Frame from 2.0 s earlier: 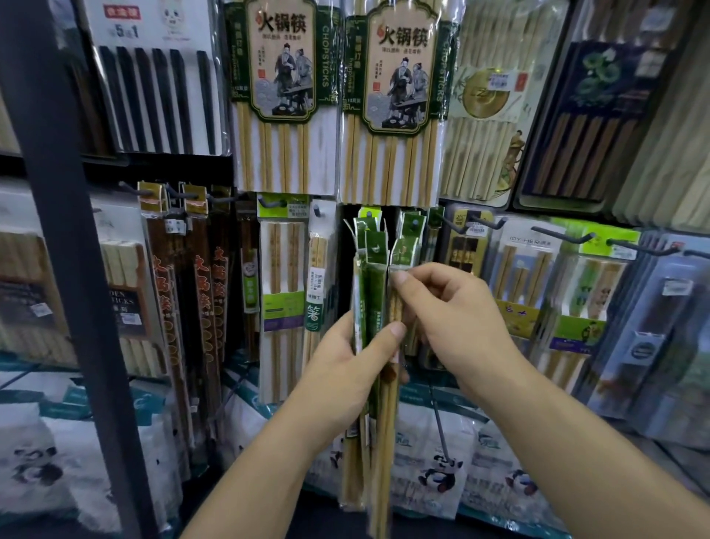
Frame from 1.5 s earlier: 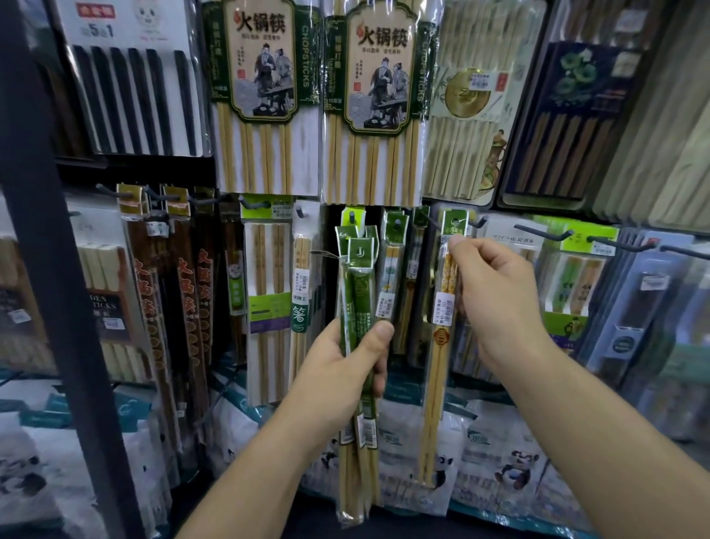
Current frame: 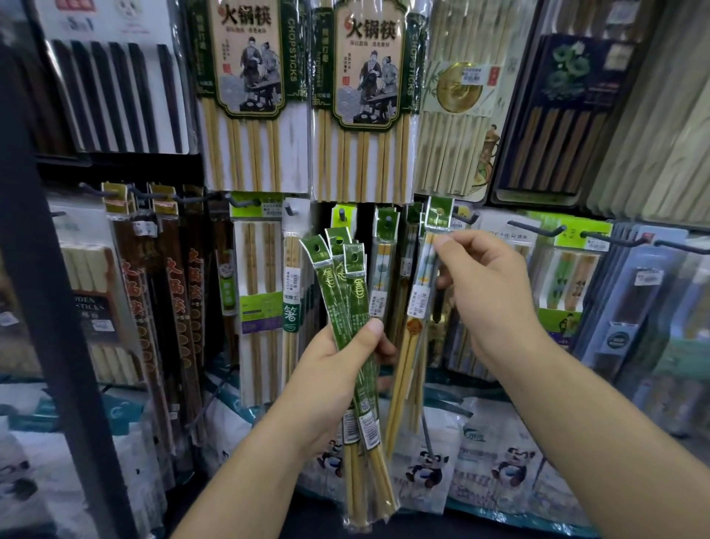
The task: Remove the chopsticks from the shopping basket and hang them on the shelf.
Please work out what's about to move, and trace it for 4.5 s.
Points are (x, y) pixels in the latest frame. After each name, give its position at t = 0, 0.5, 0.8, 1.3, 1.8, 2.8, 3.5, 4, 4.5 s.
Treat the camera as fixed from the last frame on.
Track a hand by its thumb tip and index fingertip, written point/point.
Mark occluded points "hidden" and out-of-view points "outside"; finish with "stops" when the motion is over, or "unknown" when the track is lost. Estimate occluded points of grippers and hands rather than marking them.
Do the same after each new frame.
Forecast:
blue-banded chopstick pack: (414, 328) (430, 346) (436, 345) (442, 351) (413, 311) hidden hidden hidden hidden
green chopstick pack: hidden hidden hidden hidden (376, 378) (424, 336) (417, 312) hidden hidden
green chopstick pack: hidden hidden hidden hidden hidden hidden (373, 374) (422, 336) (425, 339)
left hand: (376, 324)/(385, 341) (384, 330)/(393, 357) (383, 325)/(388, 349) (384, 323)/(386, 348) (402, 333)/(396, 328) (360, 313)/(373, 333) (381, 328)/(387, 318) (365, 324)/(378, 324) (360, 318)/(370, 336)
right hand: (438, 233)/(430, 247) (440, 243)/(432, 257) (446, 237)/(434, 259) (448, 243)/(441, 274) (393, 270)/(398, 287) (446, 228)/(448, 265) (399, 266)/(392, 289) (450, 223)/(446, 257) (449, 230)/(451, 265)

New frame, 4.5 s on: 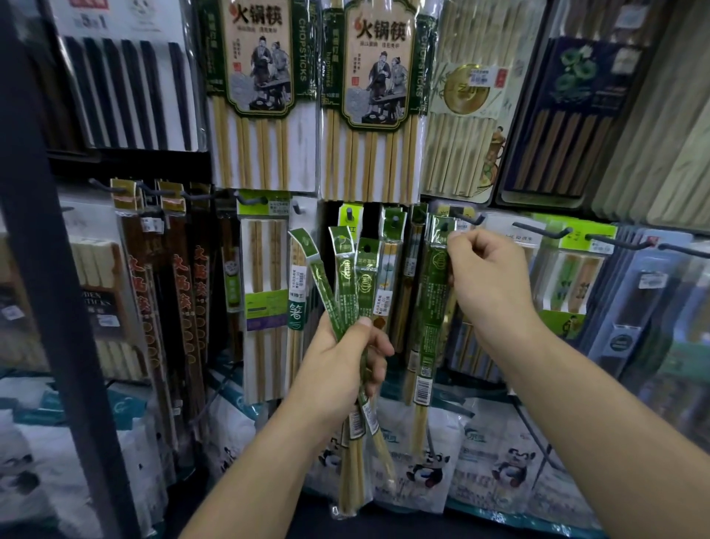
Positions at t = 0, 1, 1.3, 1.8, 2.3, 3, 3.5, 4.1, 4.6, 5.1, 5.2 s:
green chopstick pack: hidden (430, 336) (433, 344) (423, 318) (423, 321) hidden hidden hidden hidden hidden hidden
green chopstick pack: hidden hidden hidden hidden (402, 340) (424, 333) (423, 313) hidden hidden hidden hidden
pastel-banded chopstick pack: hidden hidden hidden hidden (357, 383) (350, 381) (373, 372) (438, 346) (436, 345) (426, 318) (425, 310)
left hand: (366, 317)/(375, 335) (377, 323)/(393, 332) (373, 312)/(395, 319) (377, 322)/(377, 332) (387, 328)/(403, 319) (380, 326)/(396, 327) (376, 343)/(395, 343) (430, 356)/(435, 340) (428, 356)/(430, 341) (421, 350)/(417, 326) (414, 333)/(406, 306)
right hand: (455, 231)/(457, 265) (459, 219)/(453, 252) (457, 229)/(458, 263) (453, 241)/(461, 274) (444, 241)/(432, 259) (456, 237)/(457, 262) (453, 244)/(453, 270) (462, 226)/(461, 261) (456, 222)/(458, 262) (452, 252)/(451, 285) (450, 267)/(450, 285)

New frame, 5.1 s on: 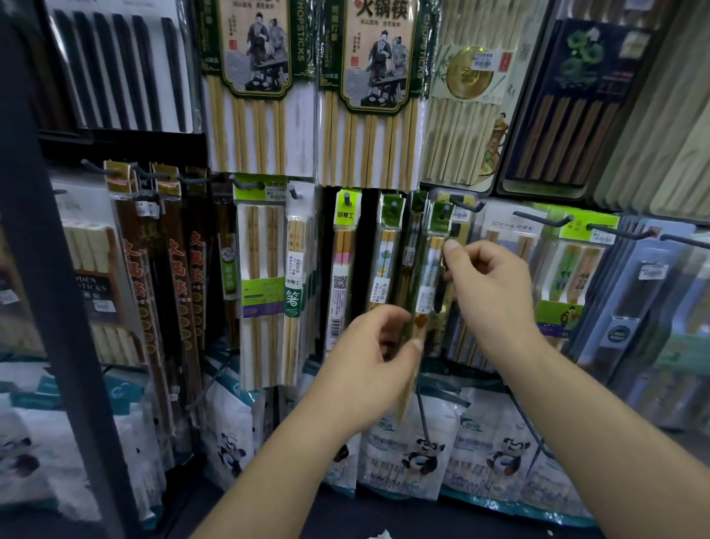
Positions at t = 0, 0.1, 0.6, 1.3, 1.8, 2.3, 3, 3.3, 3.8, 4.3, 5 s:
pastel-banded chopstick pack: (423, 306) (422, 298) (422, 301) (419, 288) stops
left hand: (418, 337)/(414, 314) (411, 321)/(403, 294) (434, 248)/(415, 244) (400, 459)/(397, 442) outside outside outside outside outside outside outside
right hand: (450, 240)/(449, 273) (448, 255)/(448, 273) (425, 294)/(429, 262) (416, 478)/(416, 490) outside outside outside outside outside outside outside

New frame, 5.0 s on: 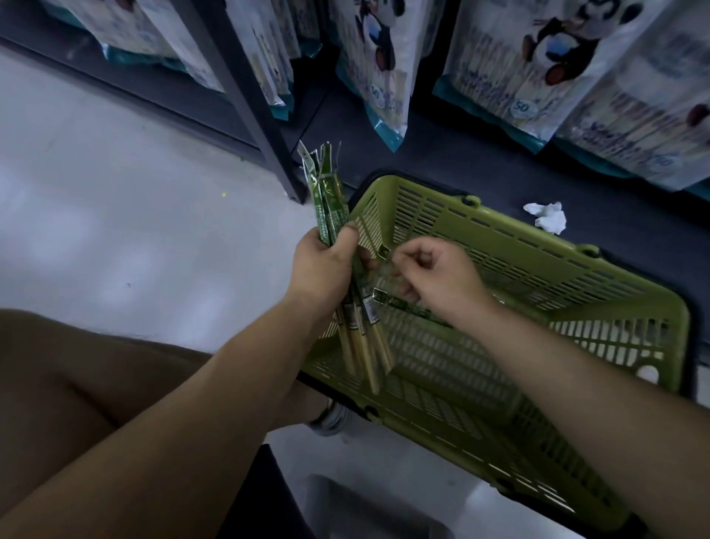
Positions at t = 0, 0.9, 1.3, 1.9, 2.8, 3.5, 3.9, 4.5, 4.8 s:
bunch of green and red chopstick packs: (346, 267) (353, 257) (373, 276) hidden hidden hidden hidden hidden hidden
orange-banded chopstick pack: hidden (445, 302) (436, 255) outside hidden hidden hidden hidden hidden
green chopstick pack: hidden hidden (431, 288) outside hidden hidden hidden hidden hidden
left hand: (355, 225)/(358, 240) (363, 219)/(356, 234) (409, 222)/(401, 228) unknown
right hand: (393, 260)/(387, 259) (436, 302)/(440, 294) (418, 277)/(435, 279) unknown

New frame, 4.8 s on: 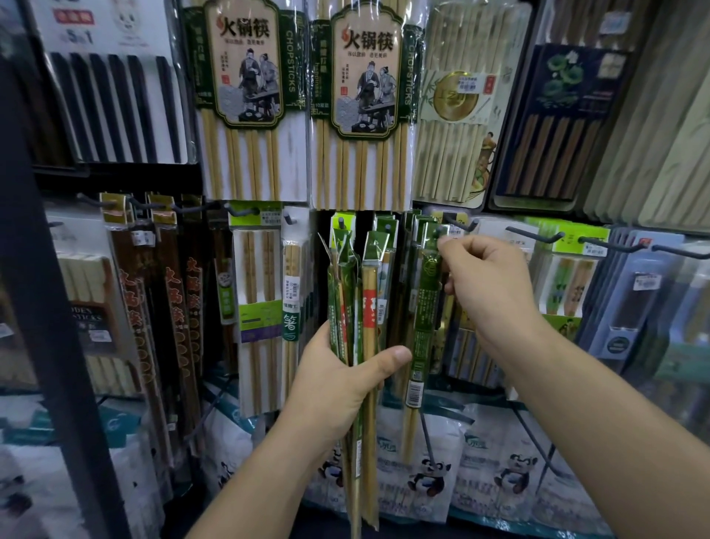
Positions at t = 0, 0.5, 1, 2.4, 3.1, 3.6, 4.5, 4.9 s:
green chopstick pack: (422, 339) (421, 319) hidden hidden hidden hidden hidden hidden
red-banded chopstick pack: (371, 378) (380, 381) (426, 342) (415, 325) hidden hidden hidden hidden
green chopstick pack: hidden hidden hidden (384, 376) (423, 339) (421, 339) (418, 323) hidden
green chopstick pack: hidden hidden hidden hidden hidden hidden (375, 397) (423, 338)
left hand: (410, 353)/(377, 330) (431, 377)/(395, 334) (375, 324)/(370, 335) (395, 335)/(395, 325) (375, 328)/(370, 336) (373, 323)/(366, 348) (389, 331)/(393, 327) (363, 325)/(369, 335)
right hand: (445, 235)/(442, 264) (395, 276)/(397, 291) (449, 228)/(433, 252) (400, 275)/(393, 292) (446, 226)/(444, 256) (450, 228)/(446, 258) (407, 278)/(402, 299) (443, 234)/(439, 257)

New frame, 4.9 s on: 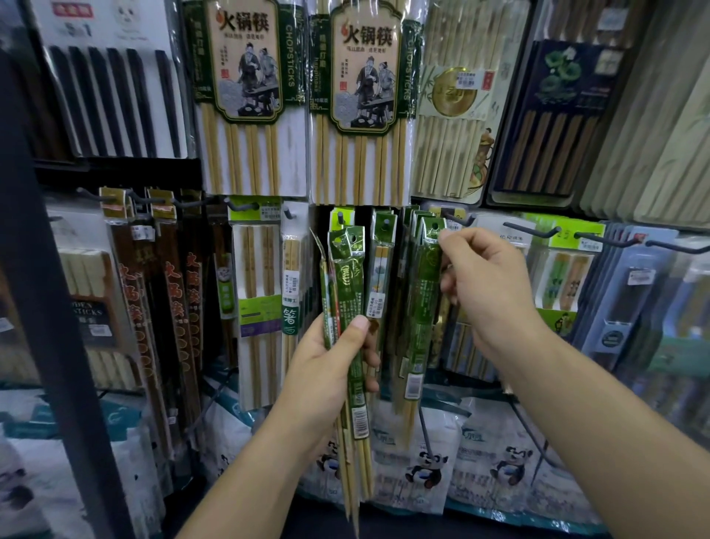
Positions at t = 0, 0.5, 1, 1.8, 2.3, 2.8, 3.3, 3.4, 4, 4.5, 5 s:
green chopstick pack: (420, 331) (424, 334) (415, 315) hidden hidden hidden hidden hidden hidden hidden hidden
green chopstick pack: hidden hidden hidden (411, 337) (422, 342) (419, 315) hidden hidden hidden hidden hidden
green chopstick pack: hidden hidden hidden (355, 371) (359, 370) (372, 360) (401, 343) (420, 339) (422, 343) (418, 320) hidden
red-banded chopstick pack: hidden hidden hidden hidden hidden hidden hidden hidden (353, 393) (368, 377) (424, 336)
left hand: (362, 319)/(367, 329) (372, 319)/(378, 331) (385, 333)/(382, 336) (361, 326)/(374, 324) (365, 324)/(381, 320) (372, 333)/(370, 312) (370, 331)/(390, 321) (361, 329)/(385, 326) (359, 333)/(360, 337) (380, 325)/(387, 322) (358, 320)/(380, 309)
right hand: (441, 229)/(437, 251) (443, 232)/(439, 258) (425, 248)/(422, 276) (443, 233)/(431, 257) (443, 227)/(439, 256) (438, 245)/(446, 280) (430, 241)/(422, 262) (443, 229)/(437, 254) (449, 231)/(447, 260) (413, 259)/(405, 281) (448, 225)/(437, 255)

